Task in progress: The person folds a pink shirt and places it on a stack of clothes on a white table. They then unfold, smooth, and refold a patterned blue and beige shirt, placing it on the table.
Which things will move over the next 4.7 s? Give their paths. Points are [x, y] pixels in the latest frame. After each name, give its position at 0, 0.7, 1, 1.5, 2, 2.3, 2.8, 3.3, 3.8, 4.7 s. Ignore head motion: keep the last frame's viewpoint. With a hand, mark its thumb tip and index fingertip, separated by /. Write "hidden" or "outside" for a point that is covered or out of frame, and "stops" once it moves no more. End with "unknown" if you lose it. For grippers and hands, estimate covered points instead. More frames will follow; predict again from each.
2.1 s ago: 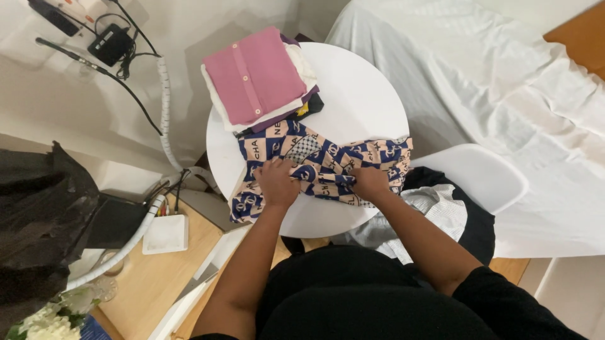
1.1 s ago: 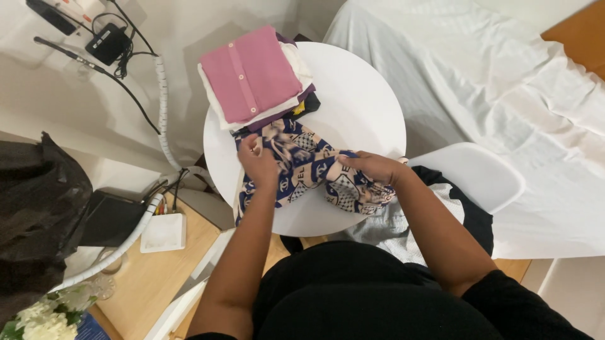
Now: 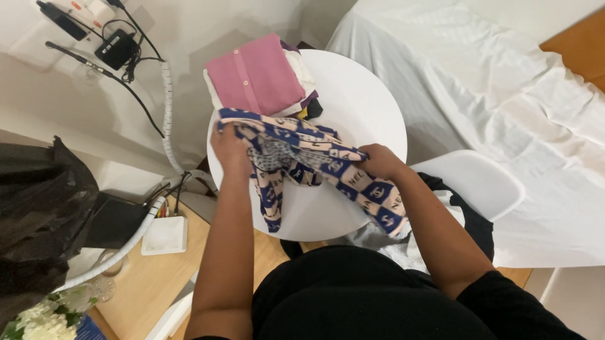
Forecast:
blue and beige patterned shirt: [307, 159] [325, 159] [317, 172] [314, 167] [306, 170] [296, 174] [306, 167] [307, 169] [299, 170] [294, 172]
left hand: [232, 121]/[228, 117] [324, 189]/[310, 128] [339, 156]/[330, 130] [307, 175]/[291, 132] [316, 143]/[314, 126] [311, 143]/[308, 114] [294, 140]/[291, 116] [292, 143]/[286, 134] [290, 118]/[286, 115] [297, 124]/[298, 128]
right hand: [357, 166]/[356, 162] [362, 113]/[345, 106] [342, 154]/[325, 124] [354, 147]/[344, 134] [330, 149]/[330, 122] [315, 158]/[323, 140] [353, 130]/[357, 132] [349, 125]/[353, 127] [329, 159]/[324, 150] [326, 171]/[319, 156]

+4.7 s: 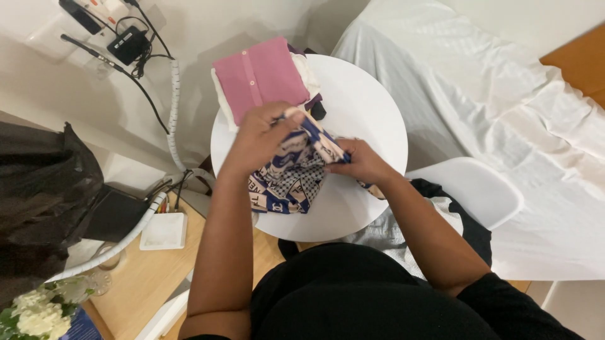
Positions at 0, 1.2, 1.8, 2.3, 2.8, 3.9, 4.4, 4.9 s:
blue and beige patterned shirt: [298, 168] [266, 172] [285, 166] [297, 173] [277, 163] [287, 171] [292, 163] [292, 160]
left hand: [304, 119]/[304, 124] [101, 152]/[125, 152] [175, 134]/[197, 131] [266, 179]/[262, 170] [336, 190]/[330, 162] [353, 225]/[346, 212] [344, 218]/[341, 212] [345, 211]/[344, 203]
right hand: [328, 170]/[322, 155] [376, 155]/[364, 150] [404, 134]/[394, 131] [362, 143]/[357, 147] [345, 173]/[333, 162] [347, 234]/[359, 217] [339, 232]/[346, 219] [349, 215]/[355, 206]

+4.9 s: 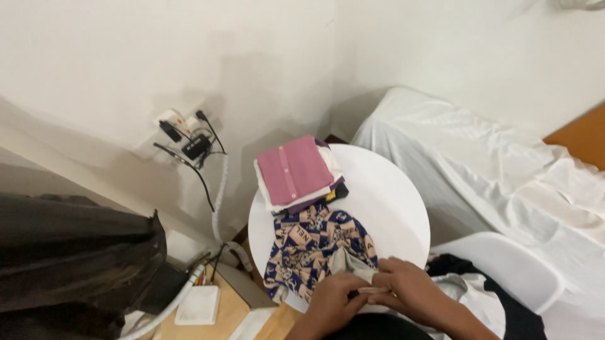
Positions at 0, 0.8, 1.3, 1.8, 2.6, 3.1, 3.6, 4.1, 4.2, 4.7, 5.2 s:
blue and beige patterned shirt: [317, 247] [318, 248] [323, 269] [346, 241] [343, 267] [341, 249] [331, 264] [335, 263] [334, 264] [335, 265] [335, 258]
left hand: [368, 297]/[367, 289] [374, 309]/[376, 297] [376, 274]/[369, 263] [300, 244]/[291, 235] [367, 218]/[370, 204] [310, 222]/[312, 203] [336, 217]/[333, 199] [313, 222]/[308, 209] [316, 213]/[315, 200] [320, 213]/[321, 201] [333, 183]/[336, 173]
right hand: [372, 302]/[377, 292] [377, 317]/[372, 302] [392, 242]/[404, 234] [483, 150]/[495, 148] [356, 232]/[344, 193] [389, 189]/[381, 187] [349, 220]/[332, 198] [353, 216]/[337, 206] [352, 216]/[334, 203] [356, 212]/[355, 206] [353, 191]/[351, 194]

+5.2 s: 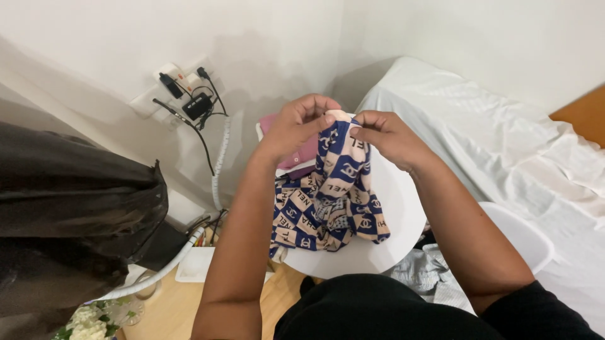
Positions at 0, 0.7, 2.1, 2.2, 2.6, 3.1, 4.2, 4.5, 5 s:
blue and beige patterned shirt: [331, 194] [338, 194] [340, 190] [342, 185] [345, 186] [359, 178] [350, 161] [349, 170] [346, 175]
left hand: [333, 118]/[337, 110] [356, 122]/[366, 114] [341, 140]/[340, 139] [339, 159]/[339, 158] [341, 155]/[337, 154] [329, 189]/[325, 189] [278, 149]/[280, 139] [283, 182]/[280, 155] [247, 151]/[246, 138]
right hand: [352, 130]/[350, 134] [350, 138]/[341, 122] [370, 108]/[367, 107] [391, 90]/[390, 94] [356, 132]/[359, 117] [386, 117]/[393, 112] [421, 101]/[431, 100] [420, 116]/[425, 99] [416, 147]/[412, 128]

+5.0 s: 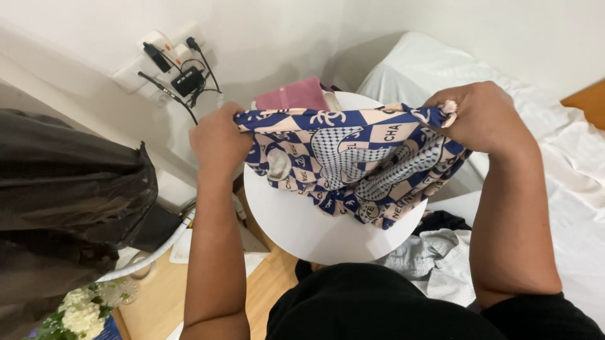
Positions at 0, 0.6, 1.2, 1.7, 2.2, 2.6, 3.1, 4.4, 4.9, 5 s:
blue and beige patterned shirt: [350, 159] [371, 107] [336, 177] [335, 203] [329, 201] [330, 201] [330, 199] [338, 202] stops
left hand: [245, 131]/[244, 117] [292, 85]/[277, 46] [276, 233]/[277, 215] [275, 235]/[279, 220] [262, 219]/[244, 215] [272, 232]/[262, 230] [262, 222]/[262, 226] [287, 200]/[285, 190] [284, 172]/[282, 170] [290, 167]/[286, 165]
right hand: [425, 130]/[423, 110] [483, 37]/[475, 27] [408, 219]/[397, 208] [399, 226]/[395, 219] [343, 228]/[332, 204] [338, 215]/[329, 193] [335, 197]/[339, 193] [326, 270]/[310, 245] [330, 275]/[308, 249] [328, 270]/[307, 246]

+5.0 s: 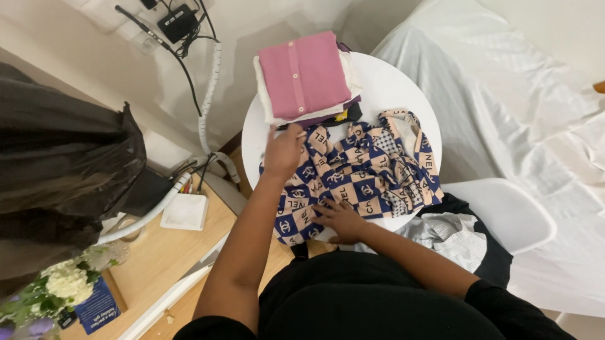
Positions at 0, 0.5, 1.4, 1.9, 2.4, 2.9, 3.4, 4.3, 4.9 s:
blue and beige patterned shirt: [350, 176] [348, 177] [343, 183] [346, 180] [340, 179] [337, 177] [339, 175] [344, 174] [357, 174]
left hand: [302, 136]/[297, 134] [378, 234]/[374, 208] [290, 217]/[281, 210] [299, 224]/[257, 215] [289, 228]/[263, 213] [284, 226]/[281, 203] [333, 247]/[334, 216] [310, 221]/[304, 198] [353, 222]/[350, 190]
right hand: [331, 244]/[311, 219] [365, 186]/[349, 201] [365, 193]/[362, 181] [357, 202]/[363, 182] [364, 205]/[374, 179] [347, 215]/[362, 186] [359, 220]/[356, 201] [421, 186]/[421, 183] [460, 169]/[468, 158]

